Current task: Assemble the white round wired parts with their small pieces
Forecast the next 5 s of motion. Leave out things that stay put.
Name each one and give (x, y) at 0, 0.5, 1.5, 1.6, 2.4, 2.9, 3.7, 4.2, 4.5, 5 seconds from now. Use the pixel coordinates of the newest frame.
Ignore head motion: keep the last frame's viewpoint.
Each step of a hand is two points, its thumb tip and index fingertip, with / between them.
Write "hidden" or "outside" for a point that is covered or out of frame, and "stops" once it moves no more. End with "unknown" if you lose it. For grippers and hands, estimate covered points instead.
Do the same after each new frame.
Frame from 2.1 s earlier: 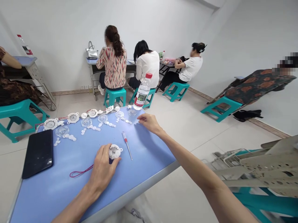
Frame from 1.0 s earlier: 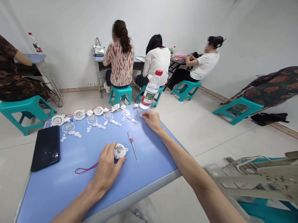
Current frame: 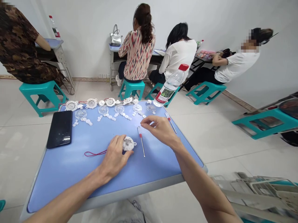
right hand: (143, 124)/(141, 126) (132, 138)/(133, 143) (135, 140)/(133, 144) (135, 140)/(134, 144) (134, 140)/(133, 143) (133, 139)/(132, 143) (132, 139)/(132, 143) (132, 139)/(132, 143) (133, 139)/(131, 142) (137, 131)/(133, 133)

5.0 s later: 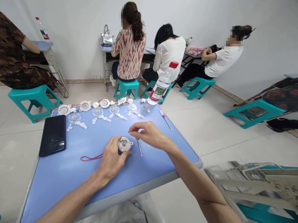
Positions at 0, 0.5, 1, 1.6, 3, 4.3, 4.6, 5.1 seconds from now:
right hand: (133, 132)/(129, 134) (155, 110)/(152, 109) (153, 110)/(149, 110) (151, 111)/(149, 110) (151, 111)/(148, 111) (131, 150)/(127, 145) stops

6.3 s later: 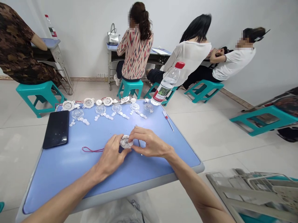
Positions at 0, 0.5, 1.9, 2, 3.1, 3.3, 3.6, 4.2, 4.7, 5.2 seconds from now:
right hand: (134, 144)/(129, 144) (140, 129)/(137, 128) (155, 112)/(154, 110) (155, 112)/(154, 110) (159, 111)/(156, 109) (157, 111)/(154, 109) (139, 131)/(138, 129) (132, 144)/(127, 142) stops

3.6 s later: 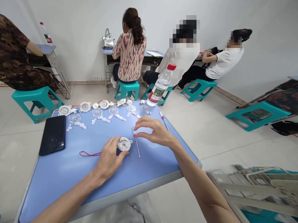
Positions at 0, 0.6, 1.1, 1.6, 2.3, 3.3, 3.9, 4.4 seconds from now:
right hand: (136, 134)/(134, 131) (129, 147)/(125, 144) (130, 146)/(125, 145) (130, 147)/(126, 146) (131, 147)/(126, 147) (131, 146)/(126, 146) (130, 145)/(123, 144) (129, 145)/(126, 143)

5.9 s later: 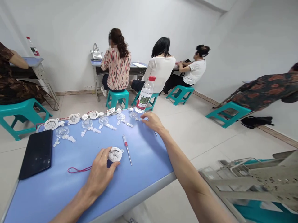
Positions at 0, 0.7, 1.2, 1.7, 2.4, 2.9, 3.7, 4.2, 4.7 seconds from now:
right hand: (143, 120)/(141, 119) (141, 120)/(139, 119) (140, 120)/(139, 117) (140, 120)/(138, 118) (141, 120)/(139, 119) (123, 150)/(121, 149) (119, 156)/(118, 157) stops

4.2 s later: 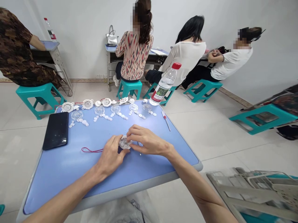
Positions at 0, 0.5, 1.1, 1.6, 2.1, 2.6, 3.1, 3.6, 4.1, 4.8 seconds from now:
right hand: (130, 144)/(127, 145) (131, 144)/(128, 146) (131, 144)/(126, 145) (129, 143)/(126, 142) (136, 134)/(134, 132) (160, 115)/(159, 115) (157, 115)/(156, 114) (156, 114)/(155, 113) (158, 116)/(157, 114) (124, 146)/(126, 141)

